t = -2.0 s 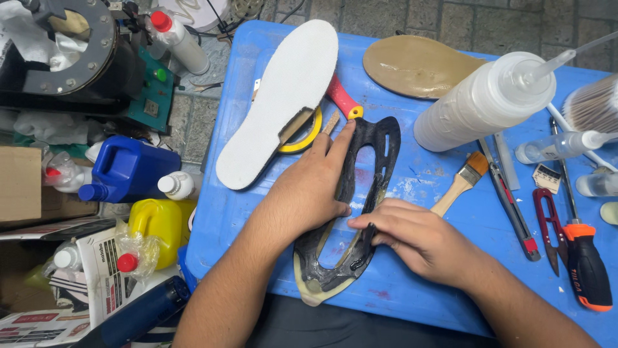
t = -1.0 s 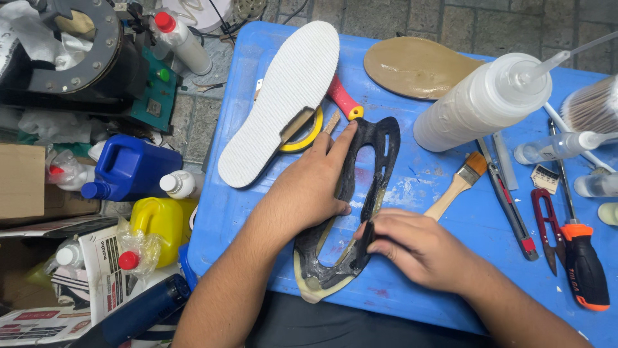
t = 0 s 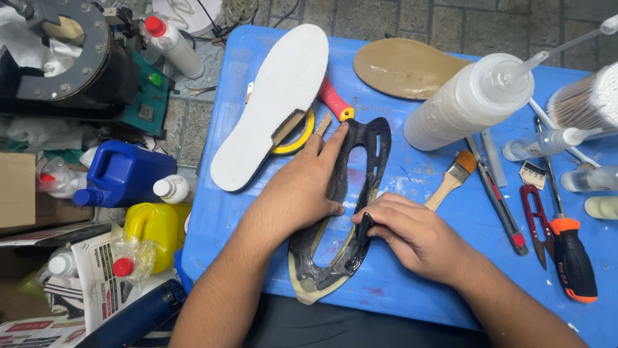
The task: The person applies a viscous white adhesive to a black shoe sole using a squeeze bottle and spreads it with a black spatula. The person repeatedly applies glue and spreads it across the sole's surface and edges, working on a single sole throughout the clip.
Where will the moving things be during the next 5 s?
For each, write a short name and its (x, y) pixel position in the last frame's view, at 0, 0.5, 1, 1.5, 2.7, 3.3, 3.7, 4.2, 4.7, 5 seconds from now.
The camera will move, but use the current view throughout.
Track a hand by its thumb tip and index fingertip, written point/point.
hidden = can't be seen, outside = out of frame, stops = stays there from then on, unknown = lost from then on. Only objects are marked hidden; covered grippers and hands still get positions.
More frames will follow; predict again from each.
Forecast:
black cut-out shoe sole: (343, 211) (341, 210) (341, 209) (340, 217) (332, 240) (336, 231) (341, 229) (347, 232) (344, 237) (343, 237)
black spatula brush: (362, 232) (351, 235) (340, 252) (444, 237) (449, 238) (456, 199) (440, 167) (520, 217) (465, 223) (463, 222)
large white glue squeeze bottle: (466, 104) (466, 104) (466, 104) (466, 104) (466, 104) (466, 104) (467, 98) (514, 167) (447, 188) (443, 187)
left hand: (338, 218)/(344, 122) (336, 218)/(342, 123) (337, 217)/(343, 122) (339, 219)/(323, 125) (326, 236)/(282, 177) (332, 229)/(351, 202) (333, 229)/(341, 205) (335, 210)/(342, 189) (342, 175)/(329, 166) (344, 173)/(327, 168)
right hand: (371, 233)/(360, 217) (360, 247)/(356, 228) (349, 262)/(349, 244) (434, 243)/(444, 231) (442, 257)/(434, 242) (519, 132)/(434, 142) (497, 100)/(435, 91) (491, 195)/(486, 175) (417, 224)/(447, 175) (411, 225)/(432, 184)

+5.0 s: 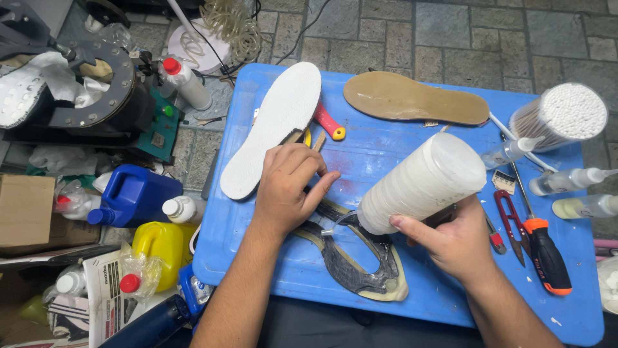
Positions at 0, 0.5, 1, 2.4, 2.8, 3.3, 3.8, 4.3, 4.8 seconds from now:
black spatula brush: (440, 217) (447, 226) (481, 239) (410, 196) (408, 181) (424, 211) (401, 265) (419, 271) (423, 270)
large white glue squeeze bottle: (420, 186) (428, 191) (457, 210) (419, 141) (423, 117) stops
left hand: (336, 177)/(321, 173) (334, 176)/(321, 177) (334, 175)/(322, 177) (332, 201)/(331, 184) (331, 219)/(336, 197) (331, 227)/(339, 204) stops
right hand: (396, 222)/(412, 186) (404, 228)/(420, 188) (434, 244)/(447, 202) (449, 129)/(395, 134) (445, 128)/(385, 139) (433, 209)/(404, 202) (396, 263)/(381, 241) (411, 266)/(389, 247) (432, 275)/(406, 261)

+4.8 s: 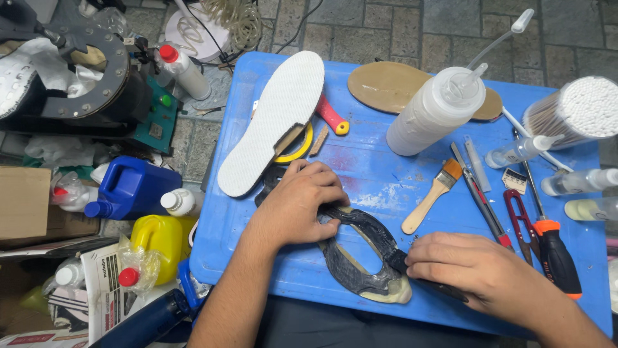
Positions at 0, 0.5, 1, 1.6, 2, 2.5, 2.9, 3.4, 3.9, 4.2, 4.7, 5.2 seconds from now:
black spatula brush: (428, 276) (404, 238) (418, 279) (410, 247) (432, 286) (439, 277) (442, 270) (445, 288) (449, 284) (454, 279) (441, 287) (426, 296)
right hand: (438, 281)/(411, 267) (403, 250)/(398, 234) (420, 292)/(405, 266) (400, 252)/(397, 234) (442, 302)/(416, 281) (450, 289)/(429, 275) (457, 284)/(430, 265) (458, 302)/(434, 288) (464, 302)/(436, 286) (467, 300)/(439, 284) (457, 303)/(432, 288) (436, 302)/(418, 291)

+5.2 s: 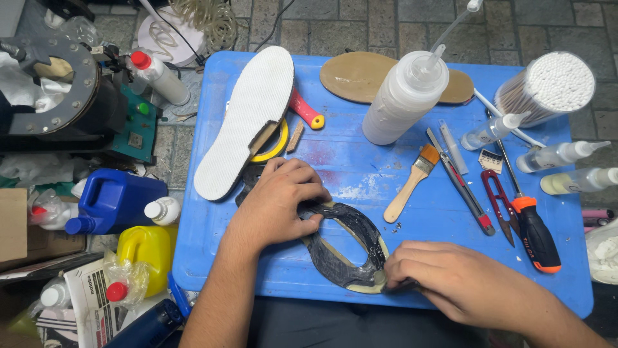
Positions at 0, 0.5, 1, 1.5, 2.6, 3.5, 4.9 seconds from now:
black cut-out shoe sole: (321, 228) (319, 229) (317, 230) (316, 232) (318, 234) (314, 266) (315, 262)
black spatula brush: (409, 286) (445, 242) (403, 257) (395, 255) (457, 224) (484, 200) (472, 186)
large white glue squeeze bottle: (406, 99) (406, 99) (406, 99) (406, 99) (406, 99) (406, 99) (451, 149)
left hand: (316, 223)/(323, 203) (316, 223)/(322, 203) (336, 234)/(351, 211) (334, 234)/(348, 212) (338, 234)/(346, 211) (315, 233)/(285, 222) (324, 225)/(295, 199)
right hand: (419, 291)/(400, 282) (446, 247)/(438, 237) (395, 268)/(396, 241) (390, 266)/(383, 244) (447, 238)/(451, 222) (516, 174)/(488, 186) (484, 147)/(458, 139)

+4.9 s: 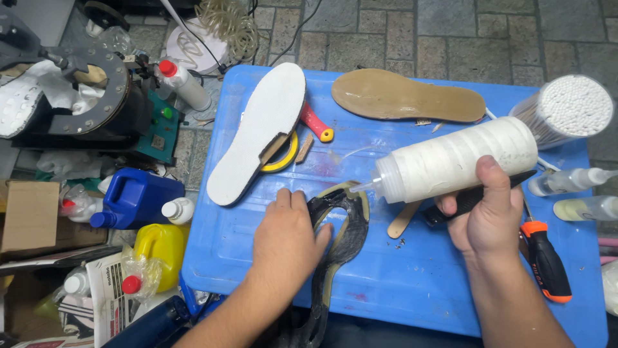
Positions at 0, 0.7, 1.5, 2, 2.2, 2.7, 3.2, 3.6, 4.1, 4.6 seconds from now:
black cut-out shoe sole: (317, 265) (317, 265) (308, 270) (302, 270) (301, 269) (290, 277) (291, 266) (287, 261) (290, 257) (291, 257)
black spatula brush: (475, 199) (479, 198) (481, 193) (451, 205) (441, 207) (383, 186) (399, 218) (412, 194) (399, 193) (399, 191)
large white glue squeeze bottle: (454, 160) (436, 171) (439, 165) (436, 165) (432, 161) (391, 128) (419, 121) stops
left hand: (328, 229)/(301, 203) (322, 230)/(306, 208) (319, 228)/(301, 213) (317, 225)/(299, 209) (315, 226)/(298, 209) (317, 237)/(301, 215) (319, 234)/(307, 203) (319, 228)/(310, 202) stops
right hand: (487, 160)/(464, 151) (441, 178)/(471, 155) (448, 170)/(461, 155) (474, 151)/(448, 156) (479, 145)/(446, 149) (425, 128)/(376, 126) (420, 176)/(395, 174) (404, 194)/(399, 188) (387, 199)/(388, 190) (391, 194)/(392, 186)

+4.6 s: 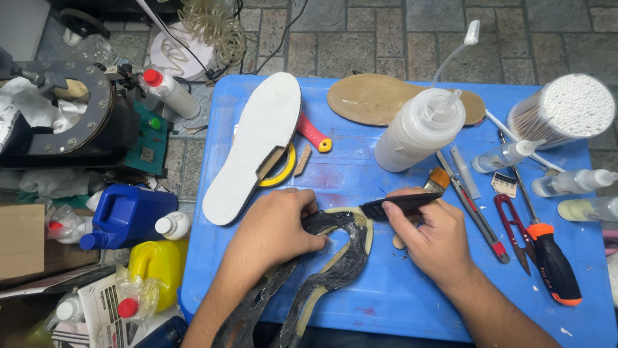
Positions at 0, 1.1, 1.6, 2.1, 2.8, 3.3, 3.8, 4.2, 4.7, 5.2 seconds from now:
black cut-out shoe sole: (292, 280) (295, 278) (296, 278) (298, 279) (312, 274) (324, 270) (321, 269) (324, 267) (326, 272) (326, 272)
black spatula brush: (401, 204) (401, 210) (378, 238) (390, 240) (394, 254) (391, 254) (393, 241) (365, 230) (345, 255) (351, 250)
left hand: (323, 245)/(309, 218) (323, 241)/(309, 216) (323, 238)/(309, 213) (325, 238)/(310, 214) (331, 230)/(318, 201) (335, 228)/(319, 196) (334, 233)/(318, 197) (331, 235)/(321, 200) (301, 195)/(310, 185) (296, 187)/(306, 173)
right hand: (392, 207)/(393, 199) (387, 217)/(386, 210) (370, 244)/(366, 225) (391, 252)/(374, 233) (402, 267)/(379, 245) (404, 264)/(381, 242) (388, 246)/(378, 222) (368, 239)/(353, 212) (353, 258)/(336, 235) (353, 256)/(337, 235)

